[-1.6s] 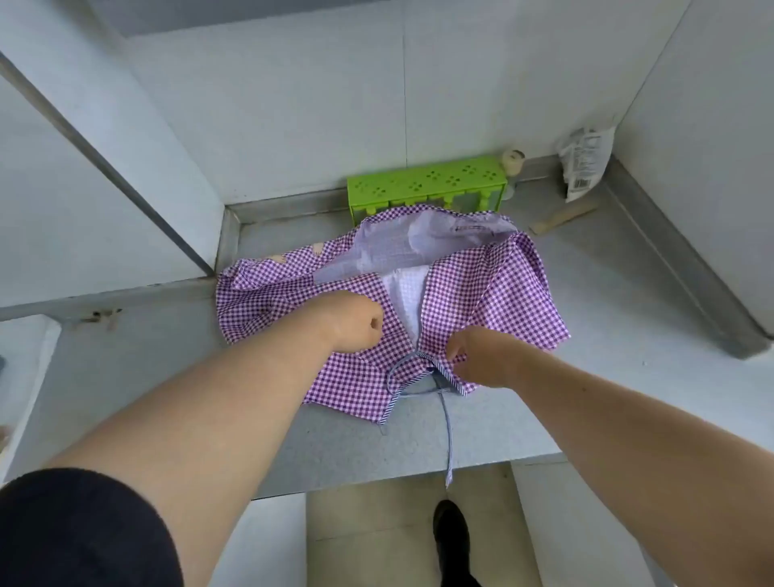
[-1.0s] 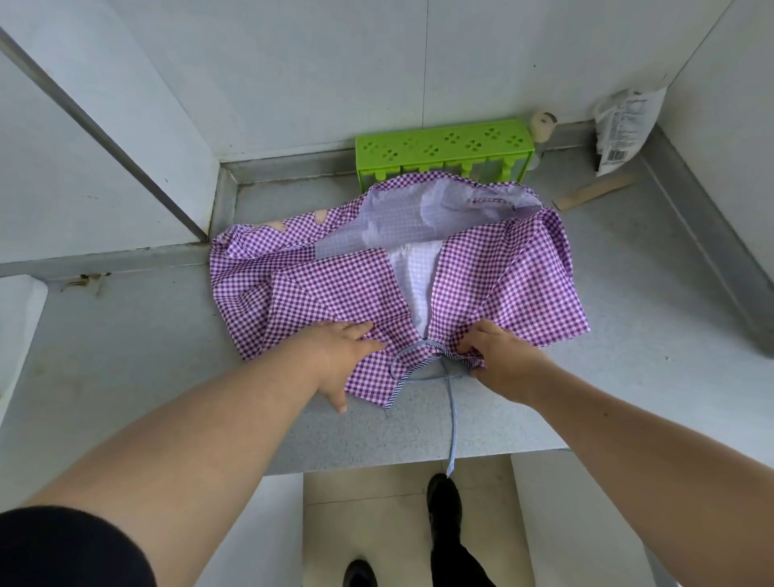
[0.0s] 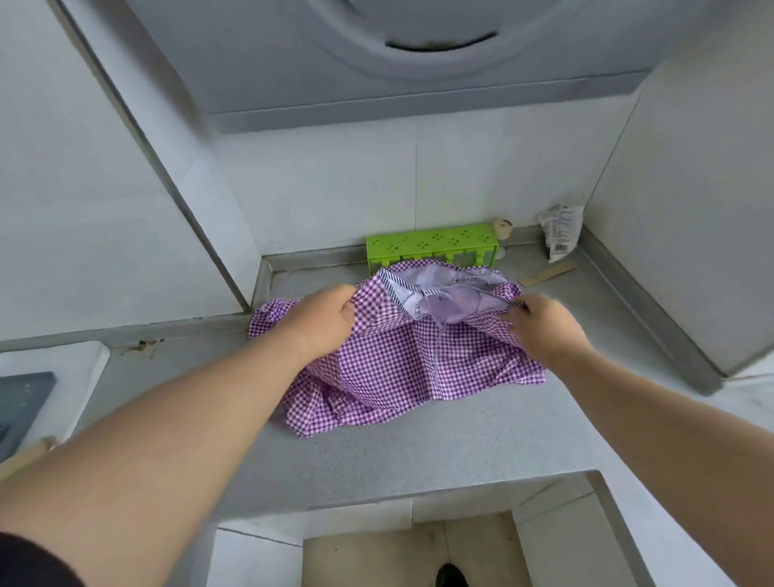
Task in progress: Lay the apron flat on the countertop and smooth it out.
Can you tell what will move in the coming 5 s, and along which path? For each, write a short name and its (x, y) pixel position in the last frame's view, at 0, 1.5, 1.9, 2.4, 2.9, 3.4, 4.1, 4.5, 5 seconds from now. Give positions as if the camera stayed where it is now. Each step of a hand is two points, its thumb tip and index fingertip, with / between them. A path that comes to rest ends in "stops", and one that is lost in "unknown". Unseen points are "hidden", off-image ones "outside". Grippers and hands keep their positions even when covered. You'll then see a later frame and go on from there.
purple gingham long-sleeved apron: (405, 345) (464, 451) (442, 406) (389, 421) (330, 438) (355, 387) (376, 488) (399, 450) (452, 449)
left hand: (349, 303)/(353, 314) (414, 205)/(467, 227) (254, 13)/(295, 78) (188, 60)/(156, 82) (229, 160)/(231, 164) (242, 221)/(249, 214) (314, 267)/(336, 265) (336, 268)/(337, 240) (356, 317)/(383, 280)
right hand: (513, 312)/(511, 323) (608, 10)/(478, 53) (592, 101)/(536, 109) (436, 108)/(431, 132) (258, 278)/(282, 257) (495, 264)/(494, 225) (309, 362)/(312, 301) (397, 285)/(387, 274) (470, 222)/(461, 223)

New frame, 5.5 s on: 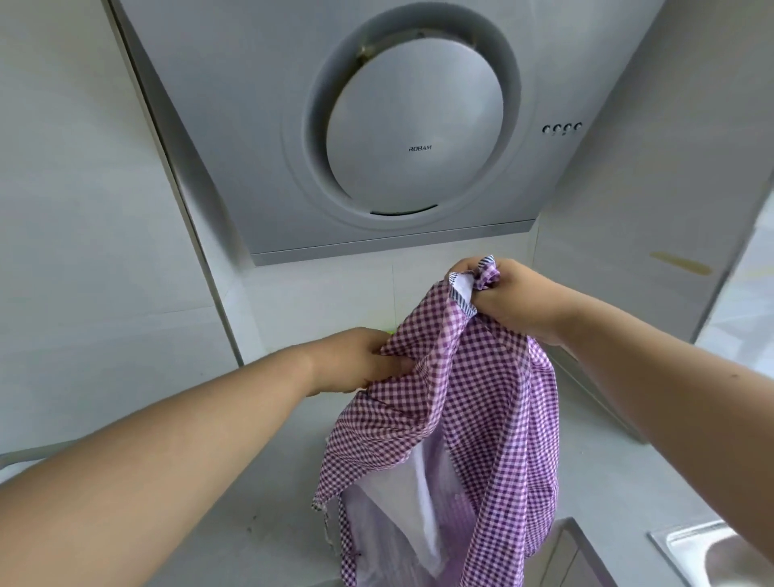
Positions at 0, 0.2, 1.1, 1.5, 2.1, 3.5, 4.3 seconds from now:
purple gingham long-sleeved apron: (453, 430) (454, 428) (434, 413) (404, 430) (420, 439) (430, 542) (444, 508)
left hand: (420, 356)/(420, 362) (414, 342)/(416, 346) (376, 261)/(355, 290) (357, 322)/(348, 312) (229, 273)/(246, 291) (394, 461)/(394, 398) (384, 356)/(375, 371)
right hand: (458, 294)/(445, 302) (463, 300)/(462, 309) (420, 348)/(422, 314) (433, 323)/(431, 331) (486, 243)/(497, 271) (409, 392)/(431, 403) (476, 343)/(482, 369)

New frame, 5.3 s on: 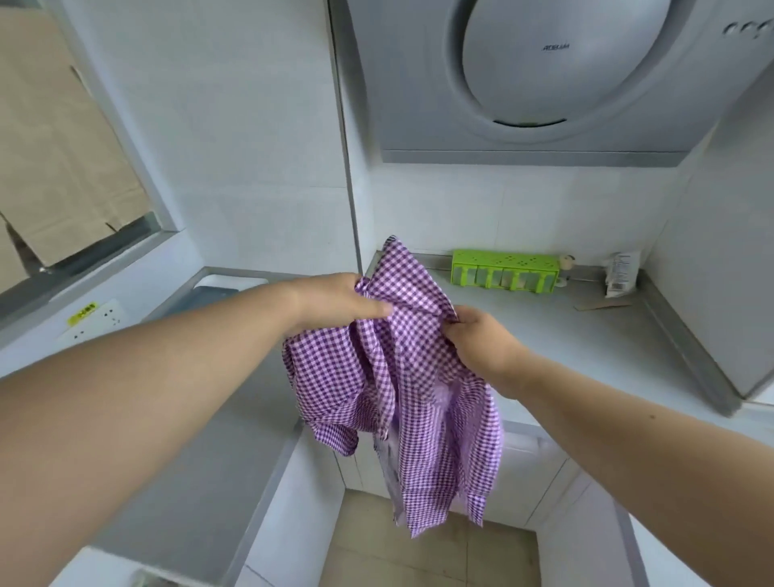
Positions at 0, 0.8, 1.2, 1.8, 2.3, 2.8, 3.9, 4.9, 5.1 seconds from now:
purple gingham long-sleeved apron: (405, 387) (403, 479) (413, 407) (413, 419) (446, 377) (495, 327) (462, 358) (458, 351) (452, 351)
left hand: (401, 311)/(396, 311) (305, 477)/(296, 467) (328, 276)/(332, 289) (365, 312)/(351, 327) (388, 260)/(378, 276) (440, 224)/(427, 243) (427, 285)/(416, 298) (369, 336)/(368, 345) (360, 317)/(358, 326)
right hand: (447, 325)/(427, 331) (481, 502)/(493, 504) (535, 250)/(528, 261) (491, 298)/(524, 322) (534, 254)/(557, 275) (546, 232)/(553, 241) (449, 325)/(465, 321) (441, 343)/(464, 314) (441, 343)/(465, 315)

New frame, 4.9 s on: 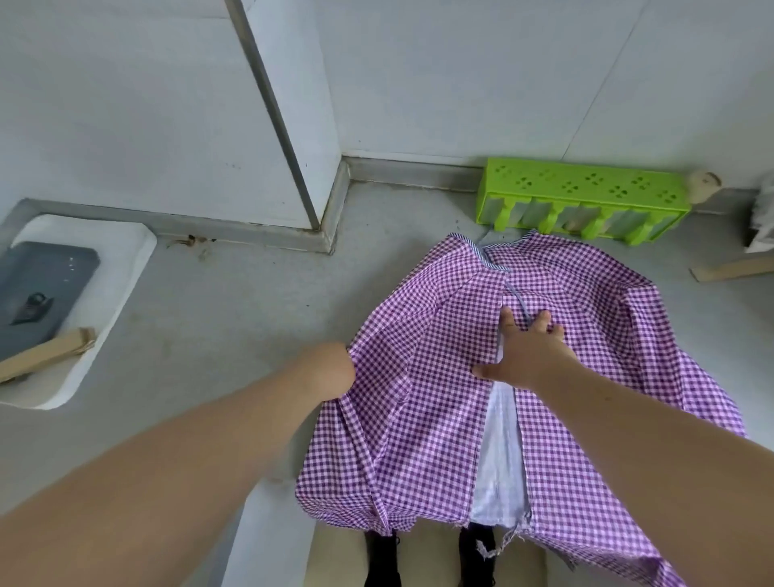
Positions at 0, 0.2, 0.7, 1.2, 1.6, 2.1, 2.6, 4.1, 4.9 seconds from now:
purple gingham long-sleeved apron: (502, 393) (490, 392) (484, 386) (483, 387) (478, 385) (481, 386) (496, 389) (502, 394) (521, 394)
left hand: (338, 364)/(338, 372) (318, 327)/(317, 332) (212, 273)/(209, 248) (375, 428)/(399, 354) (385, 436)/(404, 347) (397, 434)/(408, 340) (391, 426)/(384, 333) (494, 442)/(496, 364) (532, 442)/(527, 350)
right hand: (469, 368)/(507, 302) (467, 368)/(508, 303) (468, 369)/(505, 302) (469, 367)/(508, 303) (464, 404)/(497, 404) (472, 437)/(472, 424) (515, 433)/(516, 419) (539, 463)/(551, 384) (726, 450)/(720, 415)

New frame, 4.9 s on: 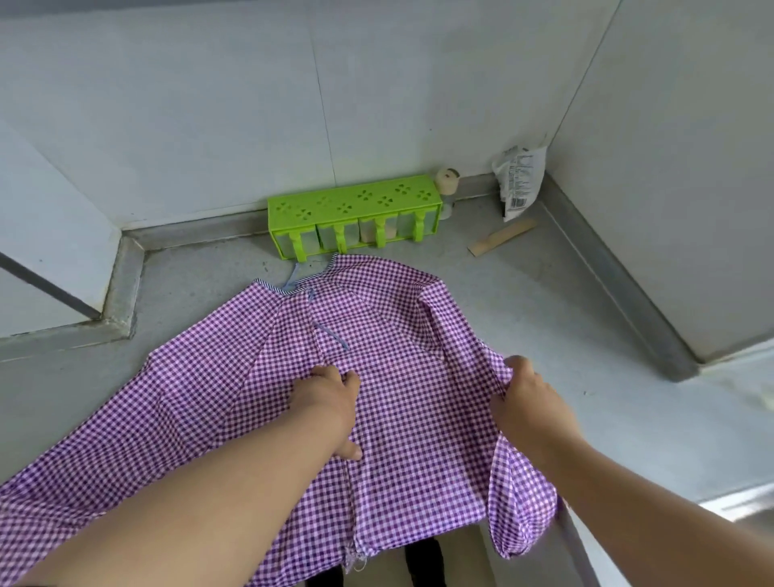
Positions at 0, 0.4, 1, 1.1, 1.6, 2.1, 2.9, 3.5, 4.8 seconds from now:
purple gingham long-sleeved apron: (345, 411) (355, 407) (356, 397) (360, 398) (393, 364) (407, 355) (413, 354) (401, 354) (351, 393)
left hand: (365, 453)/(348, 365) (379, 438)/(357, 359) (373, 394)/(375, 354) (383, 384)/(388, 344) (438, 341)/(442, 304) (466, 336)/(454, 298) (482, 358)/(468, 293) (475, 353)/(467, 283) (307, 386)/(291, 339)
right hand: (508, 395)/(502, 365) (503, 383)/(511, 384) (527, 372)/(517, 361) (540, 363)/(526, 360) (549, 281)/(541, 274) (560, 331)/(560, 341) (562, 305)/(556, 284) (559, 318)/(578, 284) (391, 368)/(366, 330)

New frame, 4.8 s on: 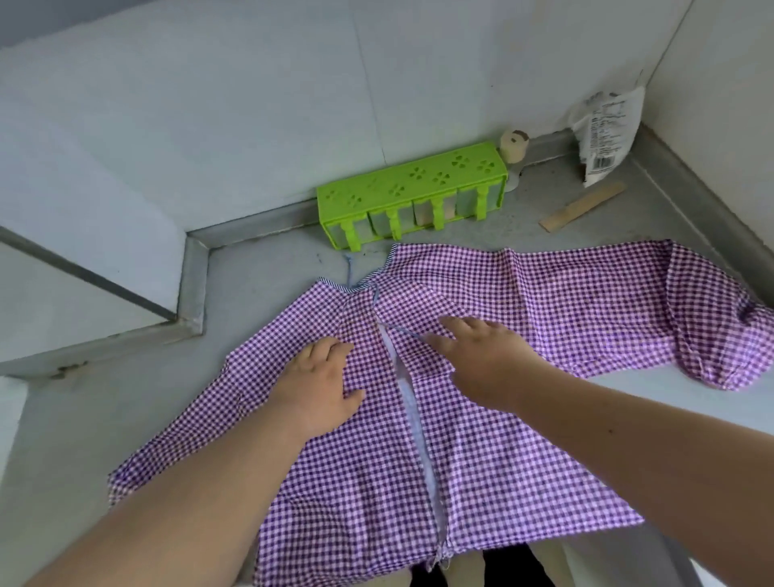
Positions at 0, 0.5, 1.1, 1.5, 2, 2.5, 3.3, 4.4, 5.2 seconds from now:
purple gingham long-sleeved apron: (411, 393) (395, 410) (390, 388) (385, 398) (360, 403) (345, 413) (380, 404) (383, 400) (392, 397)
left hand: (365, 386)/(346, 337) (299, 447)/(289, 391) (228, 483)/(225, 448) (214, 481)/(196, 495) (86, 528)/(88, 505) (178, 512)/(146, 463) (270, 458)/(248, 469) (286, 534)/(286, 517) (313, 495)/(306, 393)
right hand: (453, 367)/(423, 326) (374, 432)/(377, 345) (395, 378)/(391, 304) (281, 451)/(287, 365) (287, 456)/(285, 363) (280, 456)/(277, 368) (340, 419)/(345, 338) (346, 418)/(344, 337) (411, 447)/(374, 435)

